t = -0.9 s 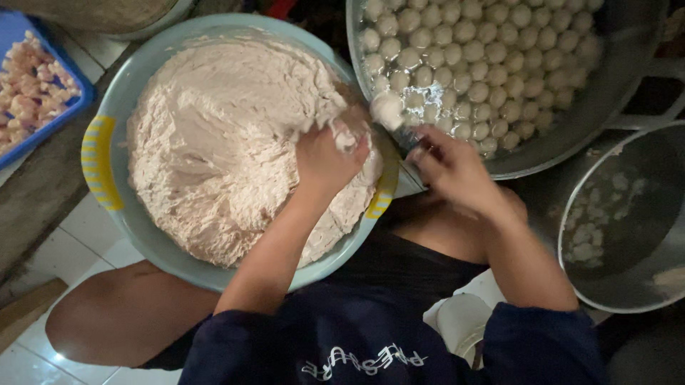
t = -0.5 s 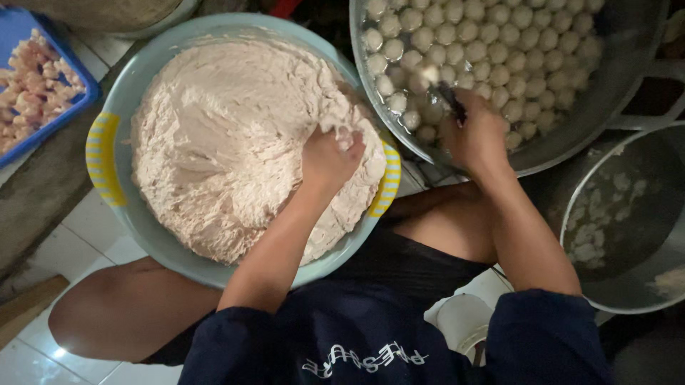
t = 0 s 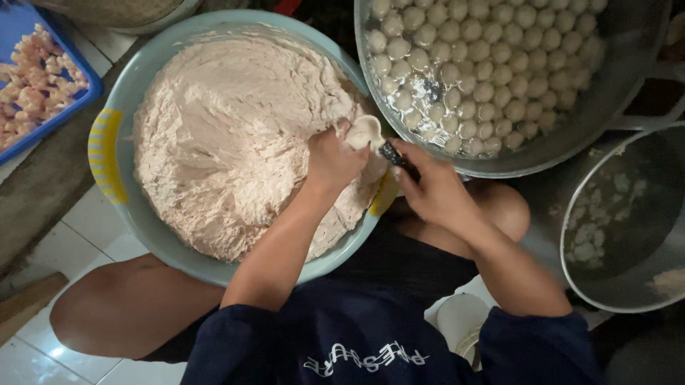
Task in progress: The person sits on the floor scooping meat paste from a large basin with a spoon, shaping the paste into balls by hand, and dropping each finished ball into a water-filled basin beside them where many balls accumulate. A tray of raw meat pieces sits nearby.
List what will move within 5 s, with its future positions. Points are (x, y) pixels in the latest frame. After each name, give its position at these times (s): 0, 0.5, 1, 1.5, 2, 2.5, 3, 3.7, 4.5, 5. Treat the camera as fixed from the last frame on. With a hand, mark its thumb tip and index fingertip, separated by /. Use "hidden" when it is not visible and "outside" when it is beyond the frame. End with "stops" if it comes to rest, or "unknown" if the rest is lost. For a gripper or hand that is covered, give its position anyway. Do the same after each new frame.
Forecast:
spoon with black handle: (386, 150) (393, 144) (355, 193) (385, 157) (407, 136) (447, 89) (392, 154) (444, 95) (489, 92) (444, 106)
pale meat paste ball: hidden hidden hidden (354, 144) (389, 111) hidden hidden hidden hidden hidden
left hand: (368, 139)/(355, 131) (347, 153)/(343, 139) (342, 108)/(333, 107) (366, 142)/(353, 136) (363, 157)/(345, 140) (375, 151)/(357, 152) (372, 143)/(362, 132) (348, 160)/(342, 159) (315, 264)/(299, 233) (360, 167)/(324, 159)
right hand: (396, 172)/(391, 139) (404, 173)/(404, 136) (378, 217)/(368, 188) (403, 180)/(396, 148) (420, 159)/(411, 134) (454, 115)/(460, 84) (408, 176)/(398, 145) (449, 117)/(455, 88) (472, 112)/(497, 72) (450, 128)/(458, 106)

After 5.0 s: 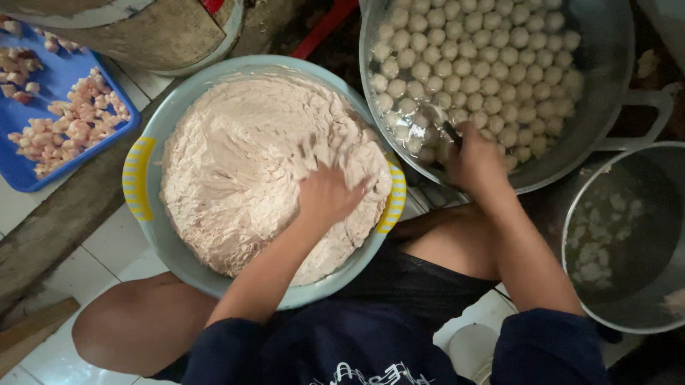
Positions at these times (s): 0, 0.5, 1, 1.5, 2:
spoon with black handle: (446, 127) (448, 123) (393, 159) (442, 123) (393, 161)
left hand: (371, 183)/(337, 178) (374, 152)/(363, 148) (375, 151)/(369, 145) (385, 153)/(367, 143) (378, 153)/(372, 147)
right hand: (453, 146)/(459, 127) (455, 148)/(460, 135) (406, 175)/(401, 153) (450, 138)/(448, 116) (409, 179)/(401, 154)

